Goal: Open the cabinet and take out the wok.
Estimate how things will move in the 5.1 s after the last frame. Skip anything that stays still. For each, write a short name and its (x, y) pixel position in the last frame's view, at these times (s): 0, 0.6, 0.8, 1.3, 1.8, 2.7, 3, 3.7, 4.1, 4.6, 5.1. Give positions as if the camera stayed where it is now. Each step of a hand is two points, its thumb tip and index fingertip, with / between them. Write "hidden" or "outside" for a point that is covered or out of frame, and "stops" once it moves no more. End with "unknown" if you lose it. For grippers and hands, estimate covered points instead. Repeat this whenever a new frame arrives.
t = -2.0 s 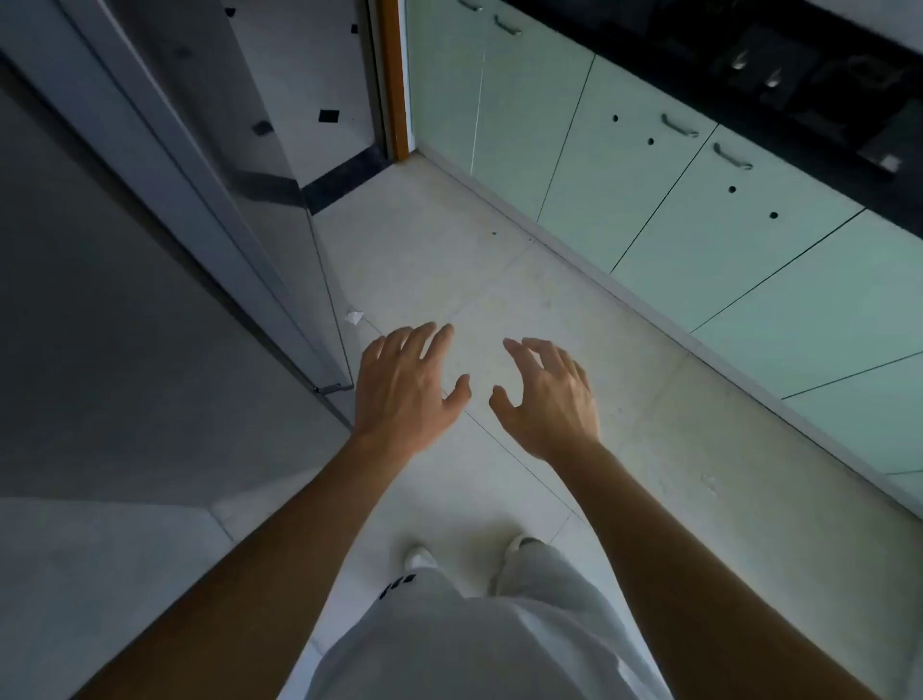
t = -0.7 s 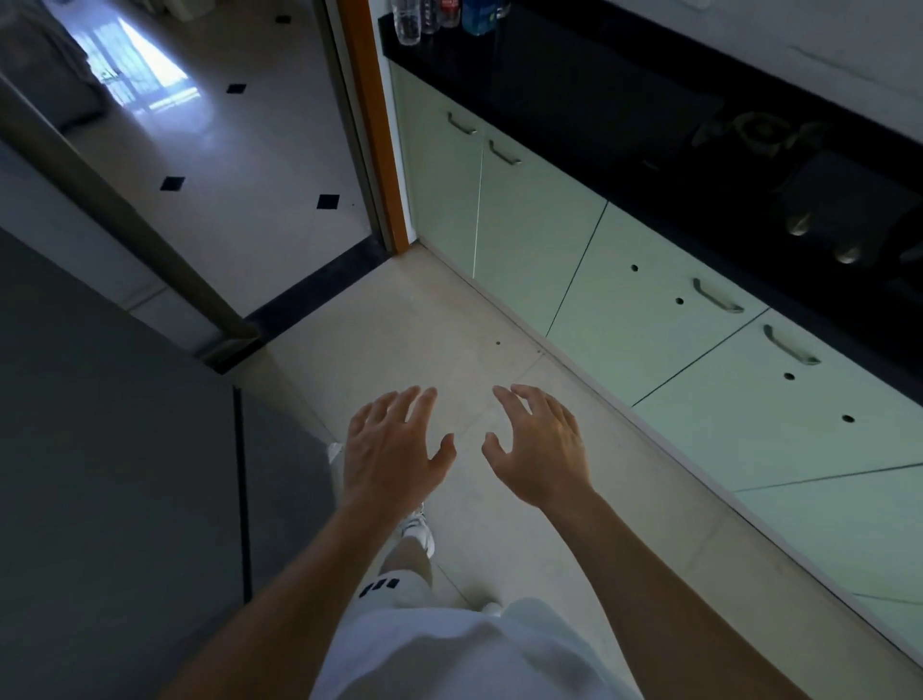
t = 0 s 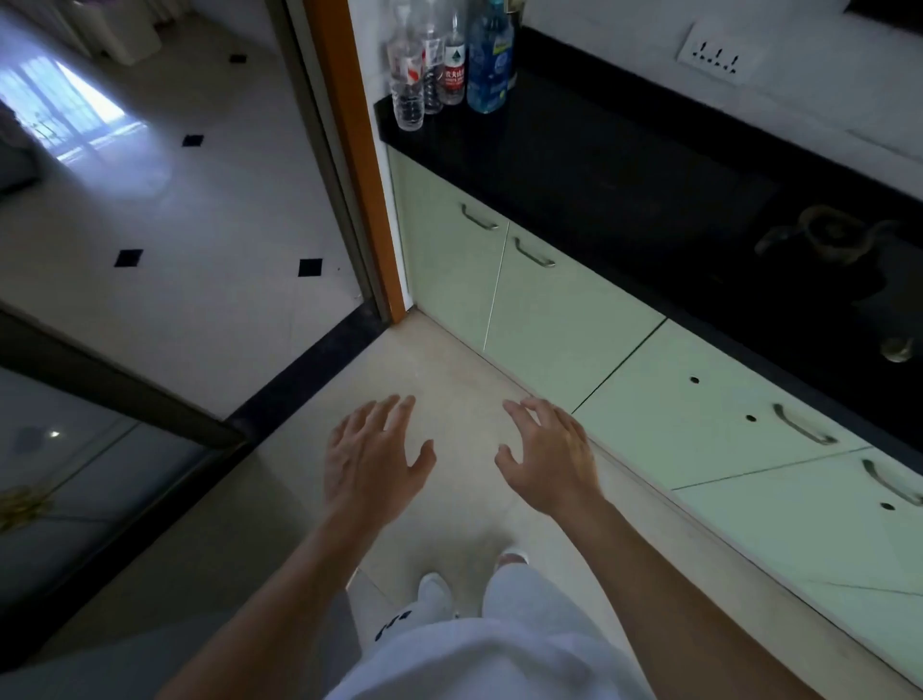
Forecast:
pale green cabinet door: (447, 257) (447, 257) (447, 257) (447, 257) (447, 257) (435, 261) (418, 262) (391, 252) (377, 256) (362, 253) (349, 243)
pale green cabinet door: (564, 315) (564, 315) (564, 315) (564, 315) (564, 315) (563, 305) (556, 320) (547, 343) (543, 332) (552, 337) (470, 250)
left hand: (429, 445)/(404, 398) (458, 281)/(441, 255) (467, 245)/(451, 223) (439, 197)/(434, 184) (464, 215)/(455, 226) (459, 234)/(435, 216) (427, 248)/(409, 206) (386, 255)/(385, 226) (359, 286)/(386, 275) (340, 268)/(352, 251) (381, 268)/(391, 253)
right hand: (503, 452)/(510, 411) (518, 303)/(525, 285) (528, 271)/(536, 256) (519, 266)/(532, 258) (522, 260)/(530, 275) (523, 273)/(530, 285) (513, 304)/(524, 315) (541, 410)/(552, 368) (463, 379)/(495, 362) (494, 415)/(531, 401) (468, 373)/(503, 357)

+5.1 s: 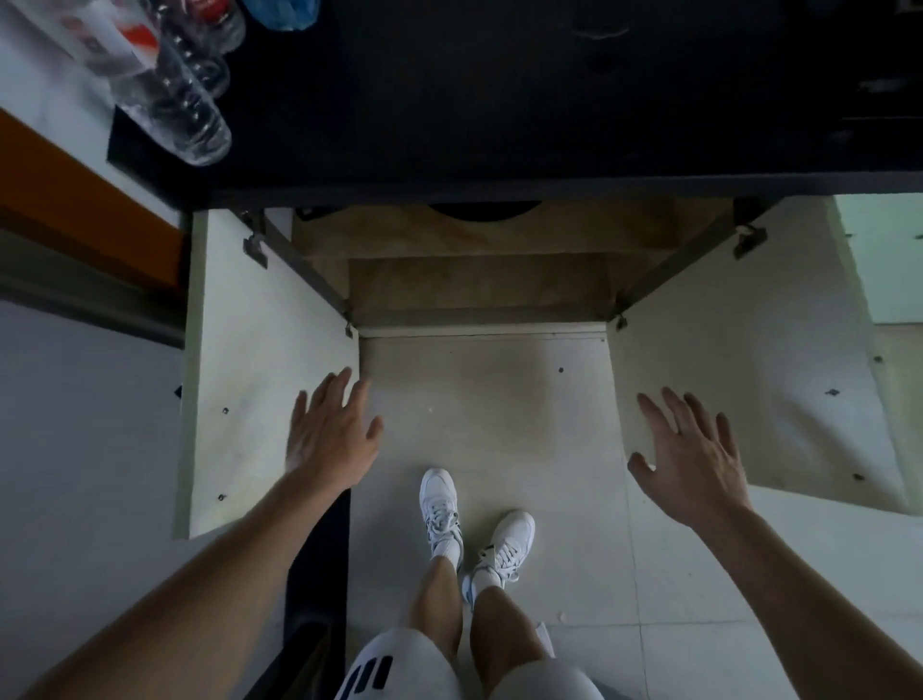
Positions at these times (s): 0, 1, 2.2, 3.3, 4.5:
black wok: (486, 211) (486, 211) (455, 224) (486, 275) outside
left hand: (377, 414)/(361, 374) (354, 226)/(342, 183) (446, 327)/(452, 327) (462, 417)/(461, 443) outside
right hand: (631, 462)/(647, 401) (409, 293)/(423, 255) (415, 292)/(422, 304) (436, 386)/(444, 394) (623, 661)/outside

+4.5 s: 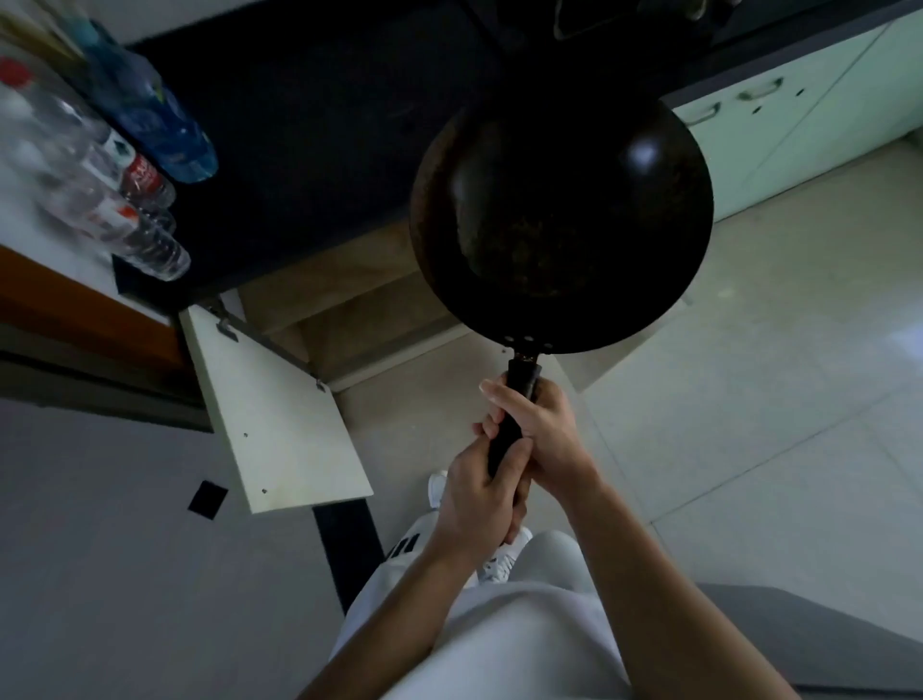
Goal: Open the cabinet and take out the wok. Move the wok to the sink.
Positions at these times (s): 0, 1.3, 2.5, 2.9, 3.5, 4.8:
black wok: (561, 219) outside outside outside outside outside
left hand: (525, 437)/(522, 468) (922, 309)/(873, 335) outside outside outside outside
right hand: (481, 390)/(498, 410) (915, 247)/outside outside outside outside outside

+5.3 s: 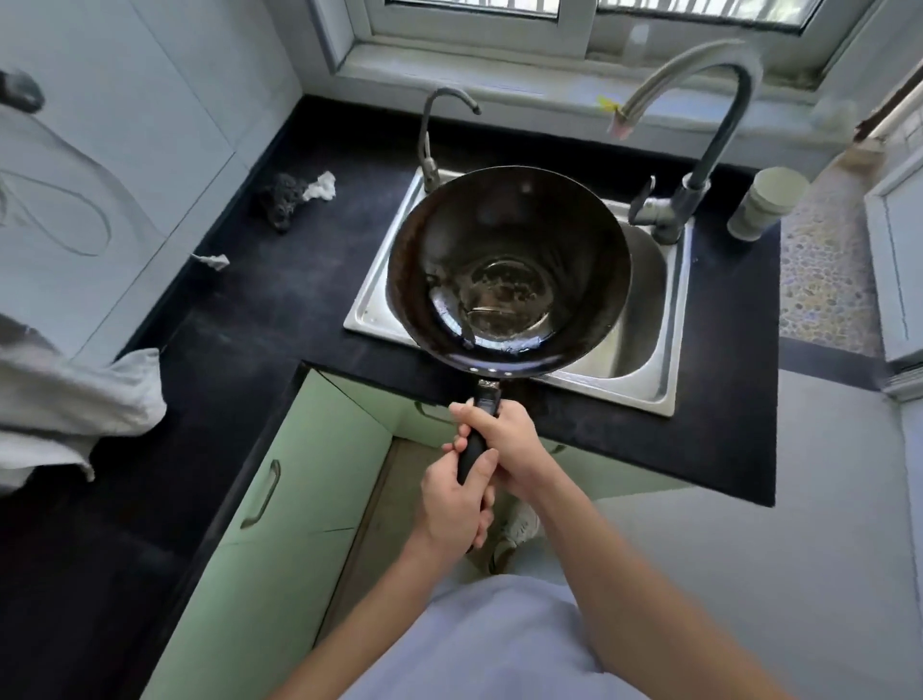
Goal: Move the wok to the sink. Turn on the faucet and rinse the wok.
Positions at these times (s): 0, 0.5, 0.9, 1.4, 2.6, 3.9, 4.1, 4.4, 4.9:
black wok: (509, 271) (505, 255) (510, 256) (512, 257) (524, 256) (526, 255) (525, 255) stops
left hand: (490, 454)/(486, 483) (485, 398)/(483, 423) (473, 388)/(471, 420) (470, 386)/(467, 411) (482, 381)/(483, 406) stops
right hand: (450, 412)/(466, 425) (450, 371)/(464, 378) (451, 363)/(460, 371) (453, 364)/(453, 371) (628, 212)/(649, 187) (620, 232)/(642, 186) (621, 232)/(633, 208) (568, 330)/(573, 317) (473, 352)/(468, 373)

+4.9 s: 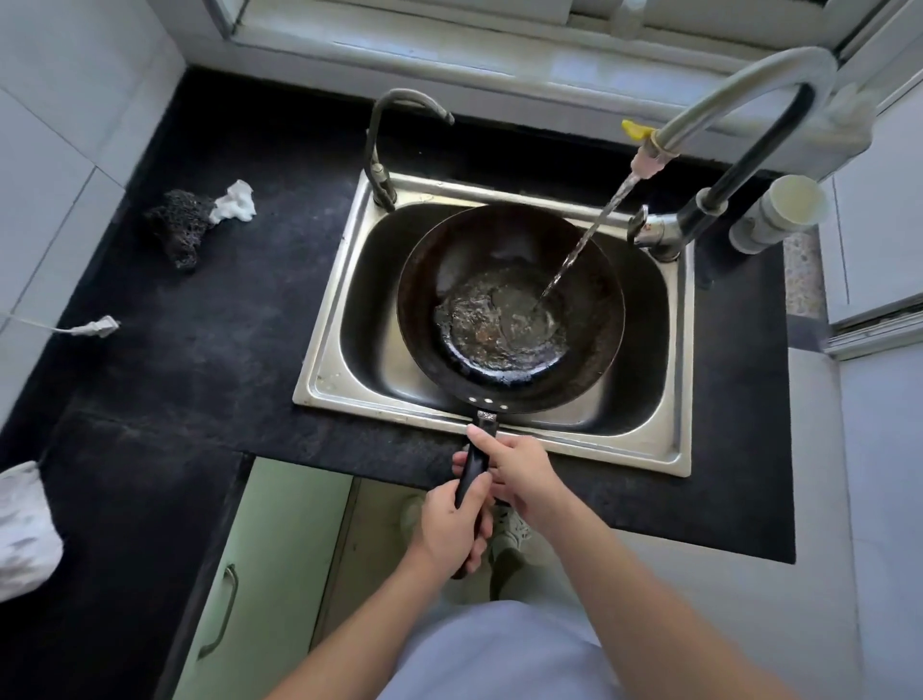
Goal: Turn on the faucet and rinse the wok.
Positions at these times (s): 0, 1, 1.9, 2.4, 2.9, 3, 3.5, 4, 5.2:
black wok: (511, 309) (477, 298) (474, 290) (510, 301) (485, 301) (488, 311) (502, 305) (482, 320) (473, 293)
left hand: (486, 479)/(487, 514) (458, 475)/(460, 525) (457, 470)/(462, 514) (479, 470)/(476, 516) (464, 478)/(465, 522) (466, 486)/(464, 531) (472, 479)/(468, 525) (458, 495)/(455, 539) (453, 479)/(449, 523)
right hand: (466, 433)/(460, 454) (422, 429)/(439, 442) (421, 428)/(439, 444) (444, 428)/(461, 447) (429, 435)/(444, 452) (431, 443)/(446, 460) (437, 434)/(455, 452) (423, 452)/(440, 473) (410, 437)/(432, 455)

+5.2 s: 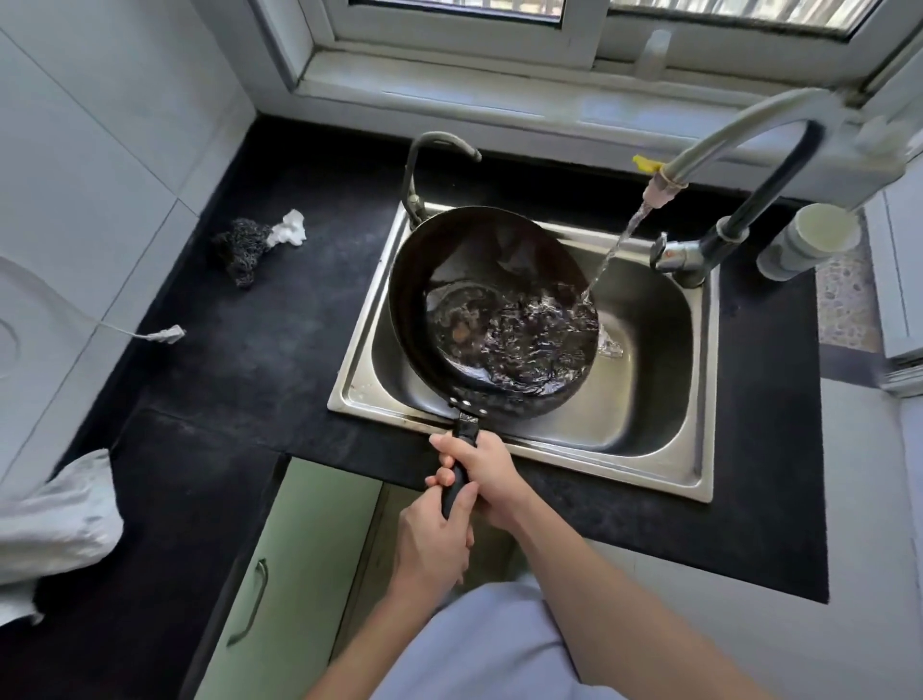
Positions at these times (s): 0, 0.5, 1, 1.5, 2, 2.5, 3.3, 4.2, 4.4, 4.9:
black wok: (493, 312) (526, 342) (527, 331) (549, 333) (535, 344) (558, 333) (535, 335) (517, 330) (516, 334) (498, 308)
left hand: (468, 485)/(463, 527) (491, 501)/(487, 545) (489, 492)/(489, 532) (511, 499)/(511, 545) (504, 510)/(503, 559) (520, 497)/(516, 539) (493, 506)/(487, 545) (483, 507)/(476, 540) (491, 504)/(487, 535) (492, 482)/(497, 513)
right hand: (430, 444)/(450, 462) (459, 462)/(475, 482) (459, 452)/(474, 473) (482, 461)/(494, 475) (475, 471)/(488, 486) (488, 459)/(500, 473) (462, 464)/(477, 482) (442, 457)/(463, 478) (450, 461)/(469, 476) (444, 446)/(462, 454)

